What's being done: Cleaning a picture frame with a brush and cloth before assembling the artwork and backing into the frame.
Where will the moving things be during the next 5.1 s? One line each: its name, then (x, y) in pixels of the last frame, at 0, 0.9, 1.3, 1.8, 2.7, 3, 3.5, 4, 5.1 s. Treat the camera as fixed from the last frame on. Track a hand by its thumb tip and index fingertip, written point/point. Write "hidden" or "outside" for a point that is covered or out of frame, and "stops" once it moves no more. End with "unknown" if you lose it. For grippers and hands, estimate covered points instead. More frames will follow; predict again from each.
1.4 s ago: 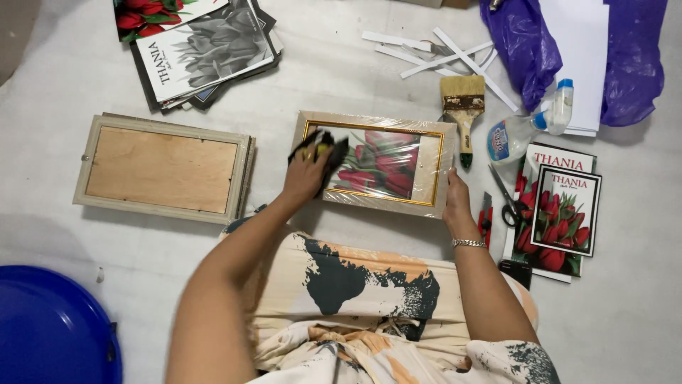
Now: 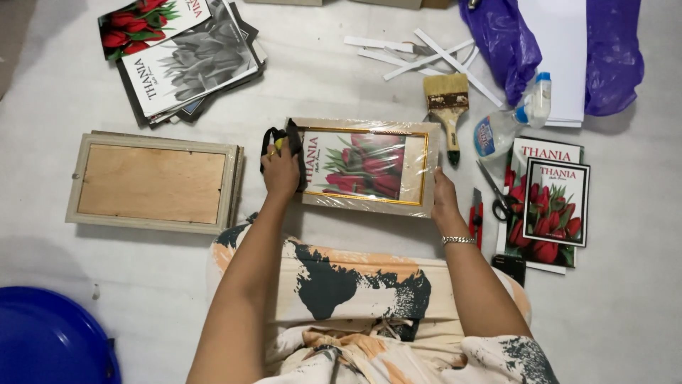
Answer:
gold-trimmed picture frame with tulip print: (360, 166) (358, 170) (358, 169) (360, 166) (358, 164) (357, 169) (366, 165) (366, 158) (378, 171)
black and yellow cleaning cloth: (283, 144) (345, 152) (317, 167) (411, 194) (264, 135) (252, 125) (263, 129) stops
left hand: (296, 157)/(285, 141) (351, 157)/(354, 143) (327, 178)/(322, 162) (412, 211)/(421, 190) (271, 152)/(265, 139) (264, 124)/(264, 108) (290, 157)/(280, 154) (286, 143)/(280, 146) (296, 168)/(296, 154)
right hand: (440, 166)/(434, 167) (443, 174)/(429, 173) (443, 170)/(431, 170) (445, 171)/(434, 170) (439, 170)/(426, 169) (440, 172)/(426, 174) (440, 168)/(433, 167) (454, 170)/(448, 173) (450, 191)/(452, 183)

